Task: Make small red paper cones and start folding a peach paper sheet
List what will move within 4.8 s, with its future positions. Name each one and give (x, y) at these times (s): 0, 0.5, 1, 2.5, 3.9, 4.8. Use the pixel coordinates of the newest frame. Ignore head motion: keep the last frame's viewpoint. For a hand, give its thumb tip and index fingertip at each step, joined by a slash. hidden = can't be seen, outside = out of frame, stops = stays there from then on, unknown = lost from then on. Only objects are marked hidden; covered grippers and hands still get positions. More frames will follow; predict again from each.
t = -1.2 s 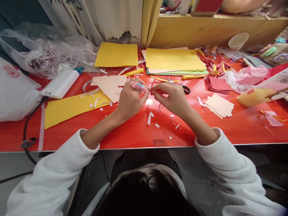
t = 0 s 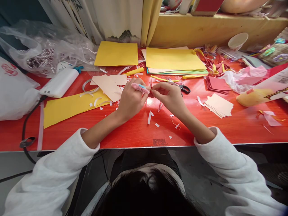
small red paper cone: (151, 88) (151, 85) (150, 87) (150, 83) (152, 83) (155, 75)
left hand: (149, 91)/(149, 92) (149, 89)/(150, 90) (149, 90)/(148, 93) (148, 90)/(150, 91) (135, 66)/(133, 70) (127, 71)/(127, 72)
right hand: (150, 91)/(151, 94) (152, 91)/(152, 93) (152, 92)/(152, 94) (155, 91)/(152, 93) (155, 85)/(156, 87) (161, 81)/(161, 83)

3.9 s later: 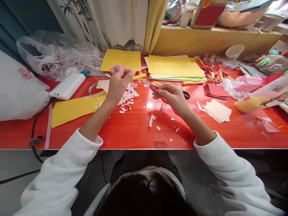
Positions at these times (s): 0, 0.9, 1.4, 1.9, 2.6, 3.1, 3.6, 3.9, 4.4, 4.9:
small red paper cone: (154, 89) (157, 82) (150, 87) (154, 98) (157, 96) (158, 96) (161, 95) (164, 92) (158, 89) (160, 84)
left hand: (140, 73)/(138, 77) (131, 77)/(131, 78) (145, 82)/(145, 84) (148, 82)/(152, 92) (150, 87)/(150, 84) (151, 86)/(151, 85) (144, 77)/(154, 79) (156, 99)/(159, 84) (139, 75)/(153, 81) (151, 85)/(156, 84)
right hand: (157, 91)/(158, 92) (163, 87)/(162, 89) (163, 83)/(153, 87) (154, 97)/(149, 97) (157, 93)/(151, 94) (159, 93)/(152, 93) (161, 92)/(154, 94) (163, 89)/(156, 91) (158, 88)/(152, 89) (166, 86)/(157, 81)

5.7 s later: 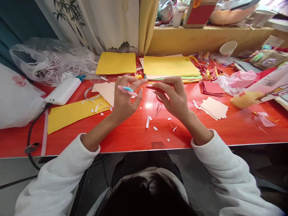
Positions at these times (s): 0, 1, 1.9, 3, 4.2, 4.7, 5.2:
small red paper cone: (154, 88) (157, 87) (151, 87) (157, 87) (159, 99) (172, 129) (190, 118)
left hand: (143, 90)/(147, 81) (147, 89)/(145, 88) (135, 74)/(142, 81) (136, 83)/(139, 67) (149, 98)/(143, 97) (165, 130)/(171, 126) (154, 110)/(155, 112)
right hand: (156, 91)/(150, 85) (154, 93)/(153, 77) (155, 88)/(152, 91) (158, 78)/(156, 92) (159, 85)/(148, 96) (181, 131)/(171, 123) (196, 123)/(190, 116)

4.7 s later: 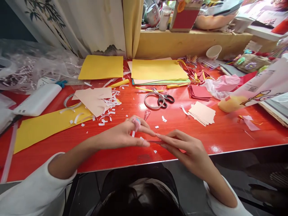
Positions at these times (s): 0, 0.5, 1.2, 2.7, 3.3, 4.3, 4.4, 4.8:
small red paper cone: (157, 142) (178, 126) (179, 129) (179, 123) stops
peach paper sheet: (203, 112) (203, 112) (203, 112) (203, 112) (203, 111) (222, 109) (232, 108) (148, 108)
left hand: (148, 145)/(156, 139) (140, 120)/(142, 121) (140, 120)/(142, 120) (140, 120)/(143, 116) (140, 120)/(143, 115) (137, 117)/(141, 113) (138, 116)/(141, 110) (131, 107)/(134, 101)
right hand: (167, 144)/(156, 136) (184, 132)/(178, 123) (179, 133)/(189, 130) (202, 120)/(206, 109) (201, 120)/(201, 116) (227, 114)/(232, 111) (241, 114)/(248, 111) (160, 102)/(163, 100)

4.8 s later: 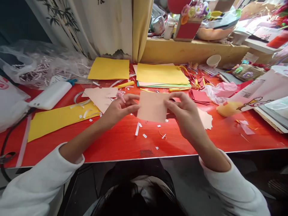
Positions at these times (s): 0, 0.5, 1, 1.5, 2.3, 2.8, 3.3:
peach paper sheet: (153, 106) (128, 98) (129, 101) (131, 106) (130, 137) (130, 137) (132, 118)
left hand: (138, 104)/(140, 99) (125, 94)/(129, 90) (128, 99)/(129, 92) (130, 100)/(132, 96) (130, 100)/(129, 106) (131, 125)/(124, 125) (129, 101)/(127, 105)
right hand: (165, 101)/(167, 100) (128, 99)/(127, 102) (130, 98)/(130, 102) (131, 98)/(133, 97) (131, 103)/(133, 106) (131, 108)/(132, 111) (128, 106)/(129, 110)

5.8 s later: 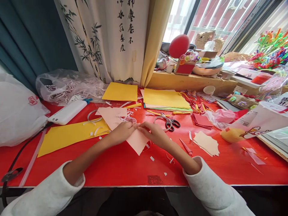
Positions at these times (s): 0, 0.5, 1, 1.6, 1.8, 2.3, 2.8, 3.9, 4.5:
left hand: (141, 123)/(135, 131) (141, 122)/(136, 130) (138, 125)/(137, 130) (139, 124)/(141, 126) (137, 125)/(140, 127) (141, 124)/(132, 131) (143, 124)/(139, 131) (141, 122)/(134, 129) (141, 121)/(137, 127)
right hand: (139, 128)/(139, 130) (140, 127)/(140, 131) (139, 124)/(137, 132) (139, 124)/(138, 132) (140, 124)/(138, 131) (139, 127)/(144, 134) (140, 128)/(141, 131) stops

